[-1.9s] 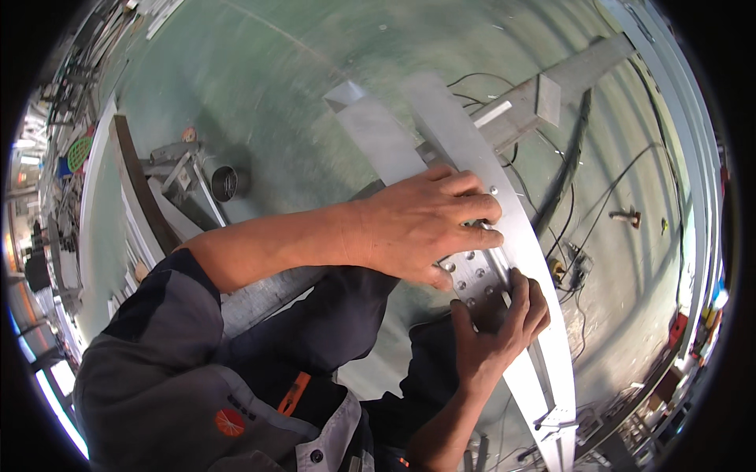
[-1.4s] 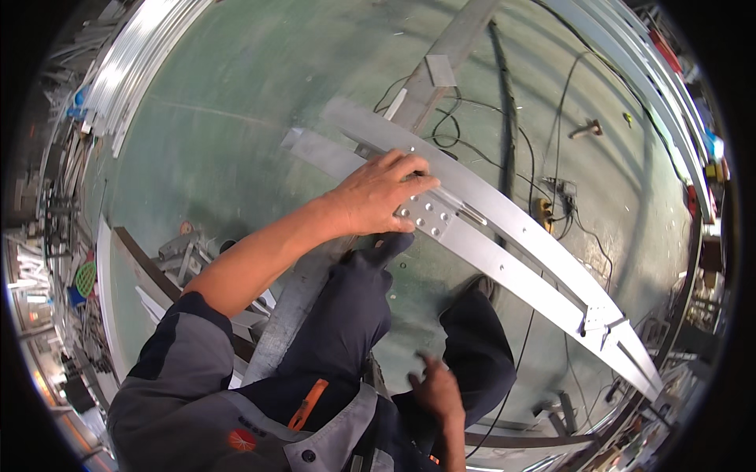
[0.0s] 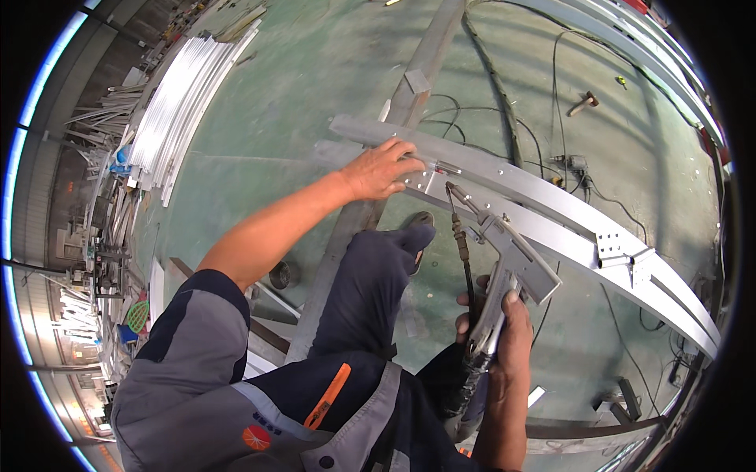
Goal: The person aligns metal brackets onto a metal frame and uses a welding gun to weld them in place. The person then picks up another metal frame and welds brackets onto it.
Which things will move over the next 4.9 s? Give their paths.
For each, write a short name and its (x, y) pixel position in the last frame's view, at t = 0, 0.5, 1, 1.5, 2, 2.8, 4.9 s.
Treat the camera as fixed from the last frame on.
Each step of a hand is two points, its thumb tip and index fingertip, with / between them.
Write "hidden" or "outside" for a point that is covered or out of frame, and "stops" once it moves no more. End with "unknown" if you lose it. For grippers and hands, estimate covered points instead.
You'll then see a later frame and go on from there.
silver handheld welding gun: (510, 269) (494, 254) (487, 252) (486, 255) (484, 261) (481, 269) (404, 242)
perforated metal hinge bracket: (426, 177) (420, 174) (419, 176) (418, 177) (417, 179) (417, 178) (412, 172)
left hand: (399, 187)/(421, 164) (397, 190)/(418, 176) (399, 188)/(420, 176) (399, 188)/(417, 176) (400, 188)/(417, 175) (402, 187)/(415, 175) (389, 269)/(403, 240)
right hand: (512, 290)/(482, 282) (502, 266)/(471, 264) (494, 264)/(464, 265) (494, 268)/(462, 269) unknown

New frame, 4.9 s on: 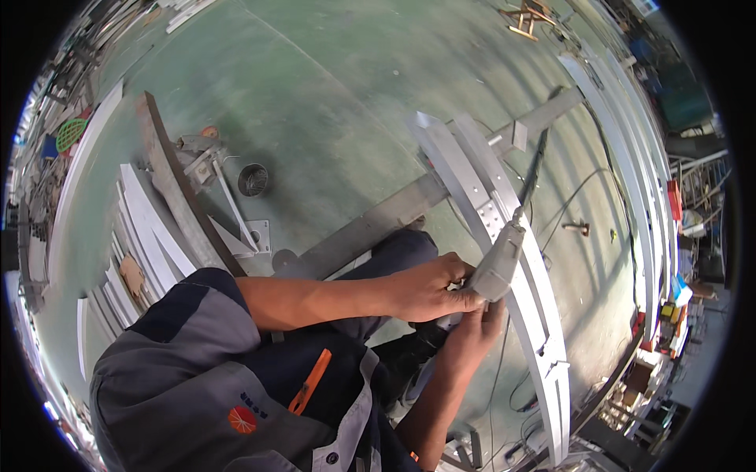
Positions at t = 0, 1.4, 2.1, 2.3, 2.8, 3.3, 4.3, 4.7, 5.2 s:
silver handheld welding gun: (487, 283) (424, 171) (432, 174) (435, 173) (432, 174) (426, 177) (419, 172) (431, 173) (436, 171)
left hand: (476, 303)/(478, 276) (436, 160)/(421, 195) (450, 167)/(431, 194) (451, 167)/(432, 194) (445, 168)/(437, 190) (442, 172)/(430, 197) (433, 165)/(421, 192) (445, 166)/(433, 194) (452, 164)/(433, 192)
right hand: (477, 291)/(483, 278) (487, 248)/(488, 221) (484, 247)/(488, 220) (484, 248)/(488, 221) (481, 253)/(485, 225) (482, 251)/(485, 226) (486, 251)/(487, 228) stops

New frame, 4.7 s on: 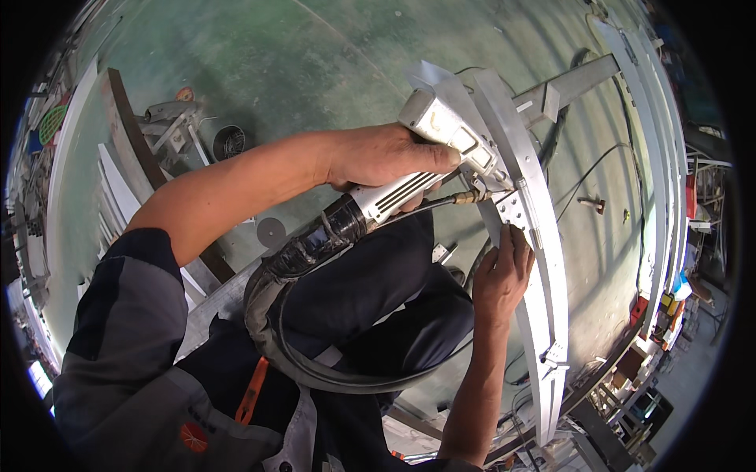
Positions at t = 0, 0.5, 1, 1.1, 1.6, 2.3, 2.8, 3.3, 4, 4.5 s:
silver handheld welding gun: (441, 158) (448, 156) (442, 157) (441, 158) (433, 165) (417, 177) (444, 156) (448, 156) (446, 159) (434, 167)
left hand: (464, 153)/(441, 184) (474, 151)/(441, 183) (465, 155)/(438, 185) (464, 158)/(433, 188) (455, 166)/(429, 193) (440, 175)/(420, 197) (466, 157)/(442, 184) (471, 157)/(453, 180) (466, 164)/(461, 176) (457, 173)/(451, 183)

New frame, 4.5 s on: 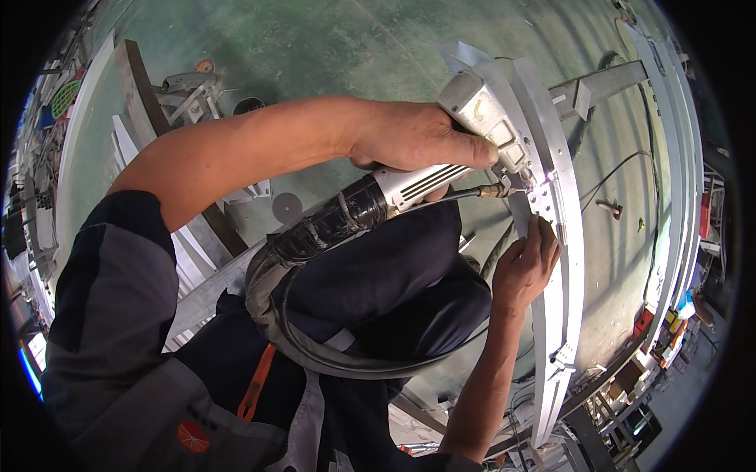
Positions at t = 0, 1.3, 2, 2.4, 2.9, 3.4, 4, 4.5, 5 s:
silver handheld welding gun: (471, 147) (488, 141) (495, 139) (494, 143) (478, 149) (463, 157) (483, 141) (488, 145) (485, 147)
left hand: (498, 155)/(485, 166) (513, 146)/(487, 167) (516, 147)/(503, 161) (523, 149)/(486, 170) (505, 157)/(489, 171) (497, 162)/(456, 188) (508, 147)/(483, 165) (509, 150)/(477, 171) (516, 161)/(498, 166)
right hand: (529, 240)/(535, 217) (526, 243)/(534, 217) (526, 243)/(534, 217) (527, 242)/(534, 216) (527, 241)/(534, 215) (526, 239)/(534, 214) (525, 242)/(535, 214) (491, 272)/(496, 279) (445, 302)/(448, 321)

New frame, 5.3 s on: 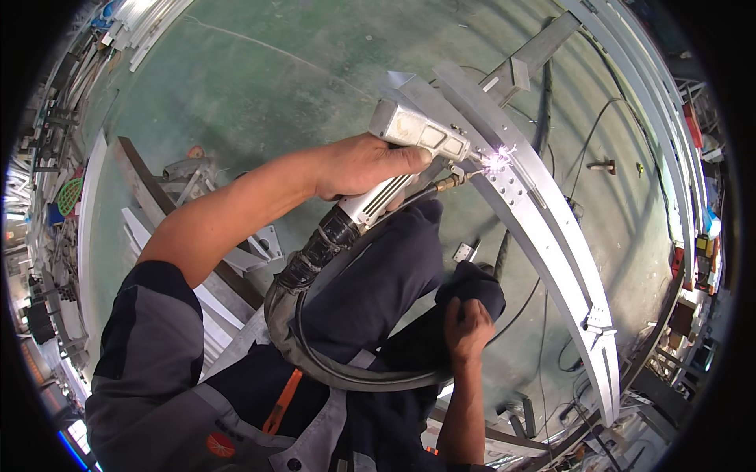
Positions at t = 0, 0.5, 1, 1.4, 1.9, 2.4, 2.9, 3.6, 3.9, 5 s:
silver handheld welding gun: (412, 155) (403, 171) (508, 293) (553, 330) (539, 284) (539, 283) (537, 288) (533, 291) (530, 295) (540, 293)
left hand: (435, 154)/(435, 164) (426, 166)/(412, 189) (517, 298)/(512, 263) (436, 249)/(435, 220) (379, 203)/(370, 160) stops
right hand: (456, 299)/(464, 315) (455, 294)/(464, 312) (491, 333)/(511, 266) (558, 355)/(530, 320) (549, 306)/(520, 280) (549, 304)/(522, 278) (547, 306)/(521, 282) (545, 309)/(517, 285) (543, 312)/(512, 291) (553, 313)/(522, 283)

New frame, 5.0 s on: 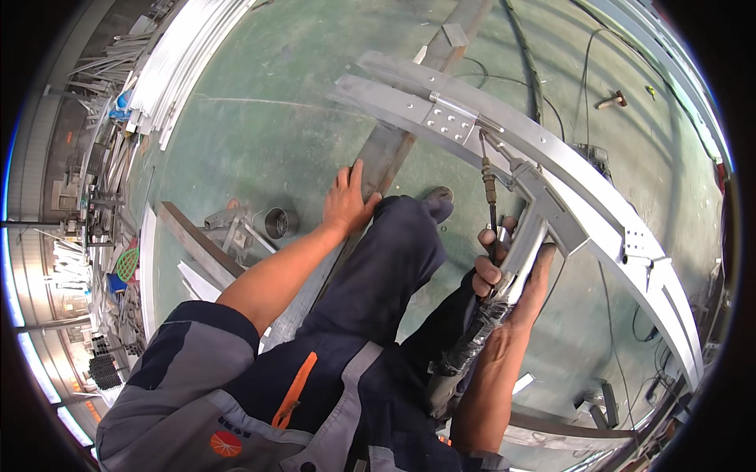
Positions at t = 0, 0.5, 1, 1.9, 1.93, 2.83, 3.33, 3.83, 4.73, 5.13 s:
silver handheld welding gun: (534, 225) (530, 219) (529, 220) (520, 232) (521, 232) (527, 226) (526, 225) (525, 225) (520, 236) (533, 263)
right hand: (560, 245)/(510, 220) (554, 237)/(506, 217) (552, 238)/(504, 218) (545, 253)/(496, 234) (544, 254)/(496, 234) (552, 245)/(502, 221) (551, 243)/(502, 222) (549, 244)/(502, 223) (544, 256)/(495, 235) (554, 288)/(506, 250)

